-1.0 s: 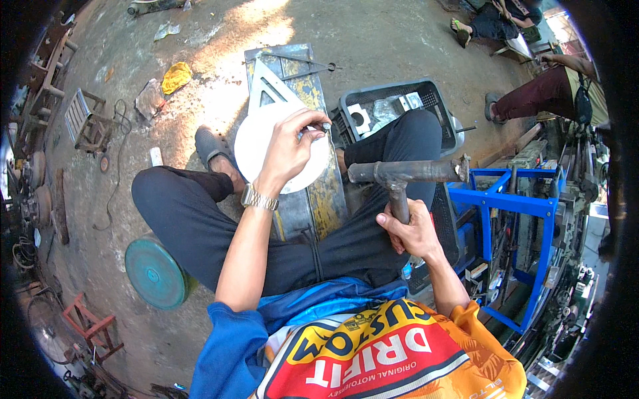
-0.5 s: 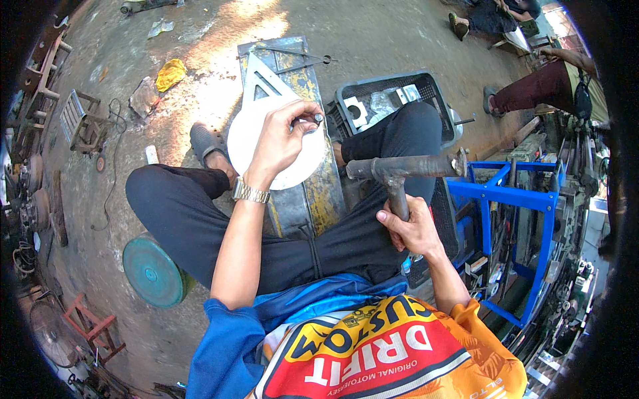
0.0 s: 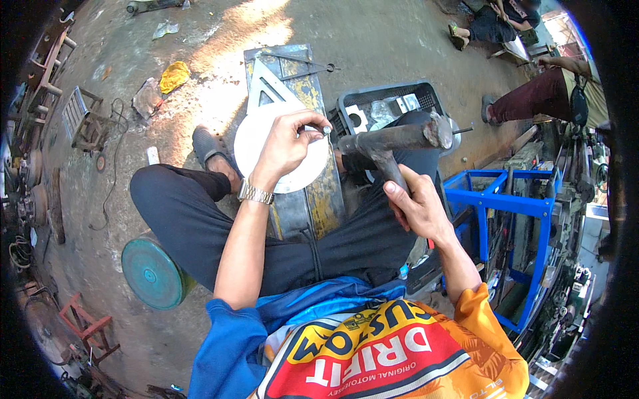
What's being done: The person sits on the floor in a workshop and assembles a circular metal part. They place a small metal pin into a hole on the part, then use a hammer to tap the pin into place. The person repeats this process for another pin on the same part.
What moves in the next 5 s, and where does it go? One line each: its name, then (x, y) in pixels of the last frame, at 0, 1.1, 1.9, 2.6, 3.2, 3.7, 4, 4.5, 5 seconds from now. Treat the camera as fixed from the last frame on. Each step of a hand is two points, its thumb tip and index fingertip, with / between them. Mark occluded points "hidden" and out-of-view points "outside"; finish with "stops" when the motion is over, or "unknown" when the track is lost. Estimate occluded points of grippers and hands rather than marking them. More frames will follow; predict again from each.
T-shaped steel hammer: (383, 145) (351, 124) (353, 128) (353, 126) (359, 132) (414, 147) (400, 161) (392, 166) (387, 165)
small metal punch pin: (319, 130) (312, 130) (318, 131) (317, 129) (314, 131) (290, 116) (236, 138) (234, 154) (234, 154)
left hand: (314, 136)/(325, 128) (311, 136)/(325, 126) (311, 135)/(326, 126) (310, 135)/(324, 126) (314, 136)/(324, 127) (290, 121)/(287, 104) (239, 140)/(228, 130) (236, 155)/(228, 147) (233, 155)/(227, 147)
right hand: (383, 182)/(392, 194) (359, 164)/(367, 174) (359, 167)/(368, 176) (360, 165)/(369, 174) (363, 172)/(373, 174) (408, 182)/(404, 198) (397, 192)/(396, 207) (392, 193)/(392, 207) (388, 193)/(389, 207)

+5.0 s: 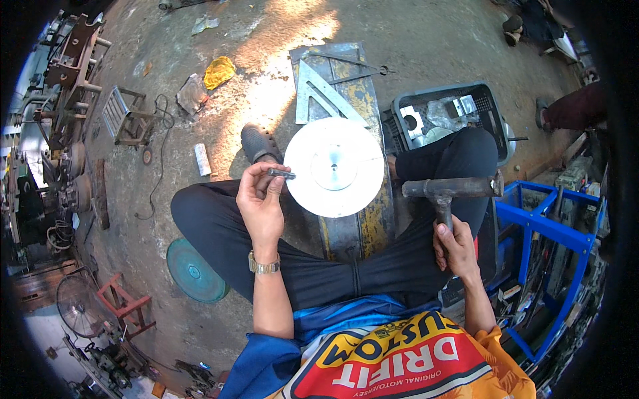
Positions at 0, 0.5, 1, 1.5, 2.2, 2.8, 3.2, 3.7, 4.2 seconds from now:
T-shaped steel hammer: (441, 193) (439, 195) (436, 196) (431, 195) (331, 156) (324, 161) (383, 168) (415, 159) (472, 198)
small metal punch pin: (282, 174) (280, 173) (285, 173) (290, 173) (294, 172) (294, 171) (300, 170) (254, 169) (267, 180)
left hand: (281, 175)/(274, 167) (282, 175)/(273, 167) (287, 174)/(280, 168) (291, 176)/(289, 165) (297, 175)/(295, 160) (298, 174)/(296, 162) (300, 174)/(299, 164) (261, 172)/(248, 161) (275, 177)/(280, 166)
right hand: (439, 224)/(437, 236) (436, 225)/(434, 237) (434, 226)/(430, 235) (427, 228)/(427, 235) (343, 205)/(363, 200) (338, 206)/(359, 200) (348, 227)/(365, 214) (404, 212)/(405, 223) (463, 231)/(458, 240)

